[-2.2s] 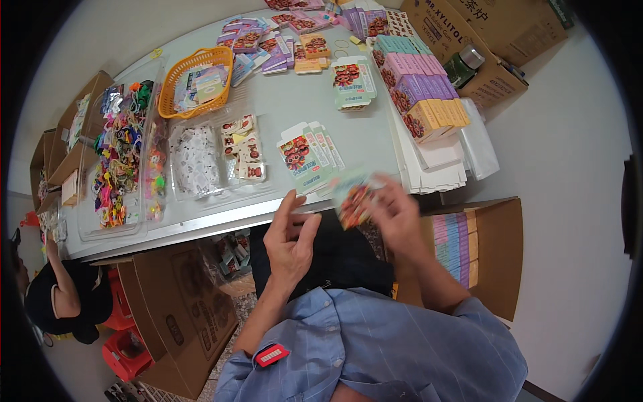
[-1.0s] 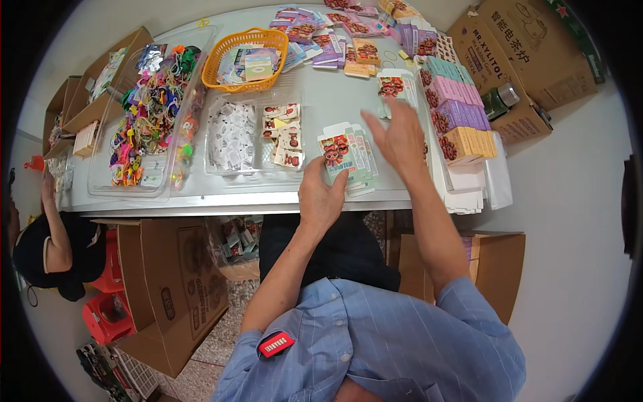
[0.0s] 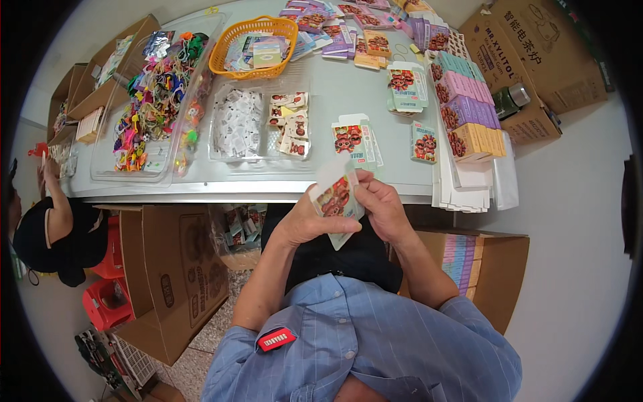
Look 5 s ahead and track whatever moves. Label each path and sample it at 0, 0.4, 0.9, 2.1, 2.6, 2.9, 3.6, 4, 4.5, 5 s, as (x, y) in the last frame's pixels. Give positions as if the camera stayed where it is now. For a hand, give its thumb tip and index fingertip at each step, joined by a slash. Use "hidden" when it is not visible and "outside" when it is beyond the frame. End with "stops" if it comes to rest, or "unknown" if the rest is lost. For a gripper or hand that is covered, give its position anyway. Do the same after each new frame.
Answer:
green cartoon-printed box: (337, 199) (339, 205) (354, 235) (355, 259) stops
left hand: (357, 227)/(359, 168) (345, 206)/(325, 180) (344, 236)/(342, 218) (349, 248)/(353, 241) (351, 245)/(353, 239) (353, 243)/(354, 237) (351, 245)/(355, 240) (352, 243)/(356, 240) (348, 245)/(354, 242) (349, 251)/(356, 244)
right hand: (356, 192)/(348, 193) (346, 209)/(337, 207) (361, 233)/(366, 214) (362, 253)/(359, 243) (365, 245)/(360, 241) (366, 239)/(360, 239) (365, 245)/(361, 242) stops

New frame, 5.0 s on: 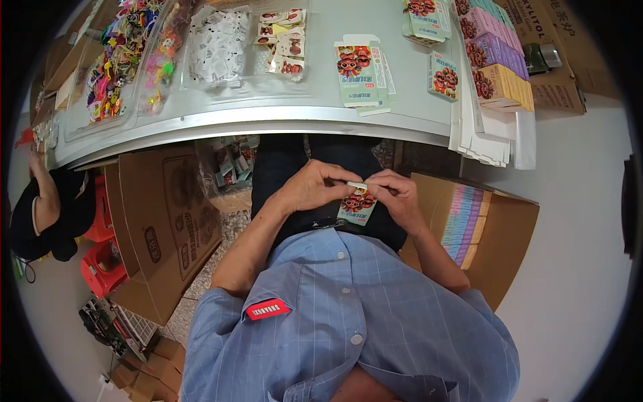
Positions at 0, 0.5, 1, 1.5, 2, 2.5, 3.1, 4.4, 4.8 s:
green cartoon-printed box: (358, 204) (371, 185) (311, 132) (310, 108) (256, 79) (257, 75) (284, 100) (286, 121) (279, 119)
illustrated card: outside outside outside outside outside outside (278, 52) hidden hidden
small yellow-backed sticker: hidden hidden hidden hidden hidden hidden hidden (275, 33) (278, 8)
left hand: (351, 192)/(359, 184) (354, 196)/(354, 171) (296, 148)/(291, 120) (282, 134)/(279, 105) (245, 108)/(231, 84) (245, 107)/(228, 80) (267, 131)/(258, 102) (273, 148)/(266, 124) (267, 145)/(259, 119)
right hand: (372, 189)/(366, 185) (376, 195)/(374, 173) (335, 138)/(333, 111) (280, 77)/(267, 67) outside outside (287, 33)/(284, 17) (279, 36)/(283, 34) (285, 16)/(291, 18)

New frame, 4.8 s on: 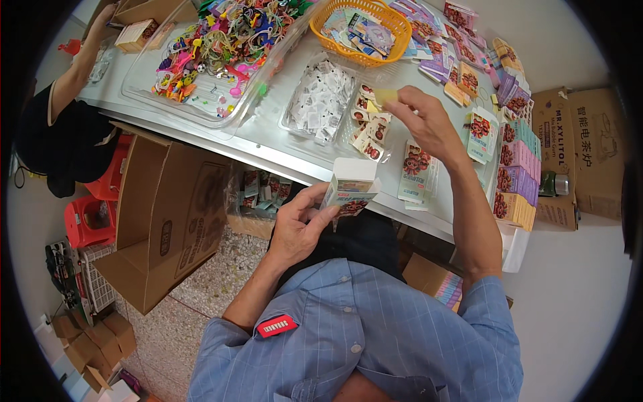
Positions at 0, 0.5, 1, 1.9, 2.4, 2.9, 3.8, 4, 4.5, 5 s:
green cartoon-printed box: (352, 193) (355, 193) (340, 190) (329, 187) (309, 171) (309, 165) (291, 183) (291, 181) (288, 185) (277, 184)
small yellow-backed sticker: (385, 96) (370, 189) hidden hidden hidden hidden hidden hidden hidden hidden
small clear-white packet: hidden hidden hidden (315, 115) (322, 96) (307, 154) hidden hidden hidden hidden
pink and red toy trinket: (240, 70) (240, 70) (240, 70) (240, 70) (240, 70) (240, 70) (218, 77) (214, 78) (249, 72) (261, 88)
left hand: (335, 210)/(334, 185) (337, 211)/(336, 187) (323, 212)/(320, 188) (314, 208)/(310, 185) (298, 193)/(293, 170) (297, 186)/(292, 162) (281, 208)/(274, 186) (282, 206)/(276, 185) (280, 210)/(273, 189) (271, 208)/(262, 188)
right hand: (390, 109)/(389, 110) (382, 192)/(376, 184) (329, 127)/(327, 114) (316, 119)/(320, 111) (334, 95)/(341, 97) (322, 152)/(319, 143) (249, 87)/(244, 88) (228, 82)/(226, 82) (244, 65)/(253, 62) (246, 83)/(241, 79)

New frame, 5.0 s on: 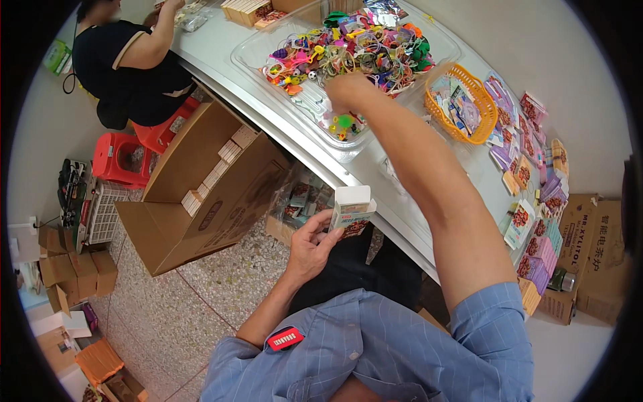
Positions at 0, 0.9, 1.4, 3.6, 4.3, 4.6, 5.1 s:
green cartoon-printed box: (353, 213) (383, 216) (394, 229) (394, 293) (396, 292) stops
pink and red toy trinket: (366, 121) (405, 197) (412, 216) hidden hidden hidden hidden
left hand: (339, 232)/(337, 210) (368, 231)/(370, 207) (378, 242)/(382, 220) (395, 282)/(400, 279) (396, 286)/(402, 283) (400, 286)/(404, 283) (403, 286)/(403, 284)
right hand: (346, 107)/(341, 100) (408, 214)/(402, 206) (420, 230)/(416, 221) (405, 297)/(406, 288) (407, 294)/(409, 286) (409, 294)/(410, 288) (413, 294)/(410, 290)

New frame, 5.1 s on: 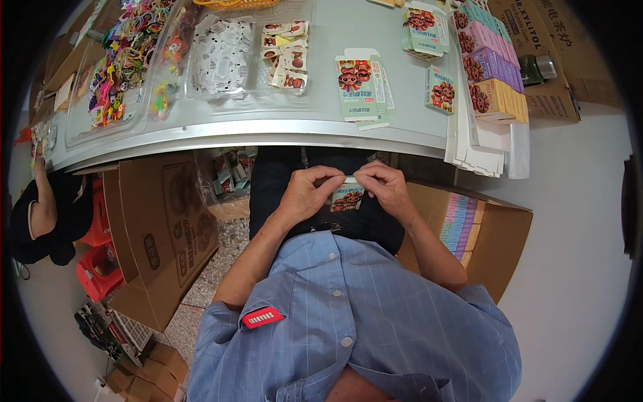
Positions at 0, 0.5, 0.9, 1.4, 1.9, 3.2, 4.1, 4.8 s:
green cartoon-printed box: (348, 194) (347, 196) (346, 192) (449, 97) (444, 89) stops
green cartoon-printed box: (357, 85) (357, 85) (357, 85) (357, 85) (356, 81) (322, 164) (354, 200) (358, 207)
left hand: (340, 180)/(343, 177) (337, 192)/(340, 183) (334, 185)/(335, 177) (365, 148)/(357, 125) (342, 155)/(337, 143) (319, 162)/(288, 133) (339, 191)/(341, 182) (346, 197)/(350, 188)
right hand: (361, 180)/(356, 178) (358, 186)/(355, 181) (353, 194)/(358, 171) (436, 118)/(459, 100) (346, 95)/(391, 58) (338, 165)/(330, 169) (357, 190)/(359, 186) (363, 202)/(361, 193)

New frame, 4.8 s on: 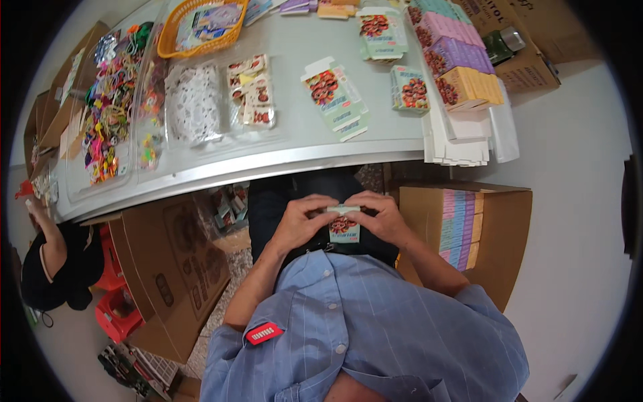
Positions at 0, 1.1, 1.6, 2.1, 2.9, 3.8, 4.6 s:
right hand: (351, 218)/(347, 209) (353, 208)/(349, 206) (351, 217)/(346, 210) (351, 216)/(347, 212) (349, 209)/(349, 205) (351, 210)/(349, 206) (364, 208)/(359, 204)

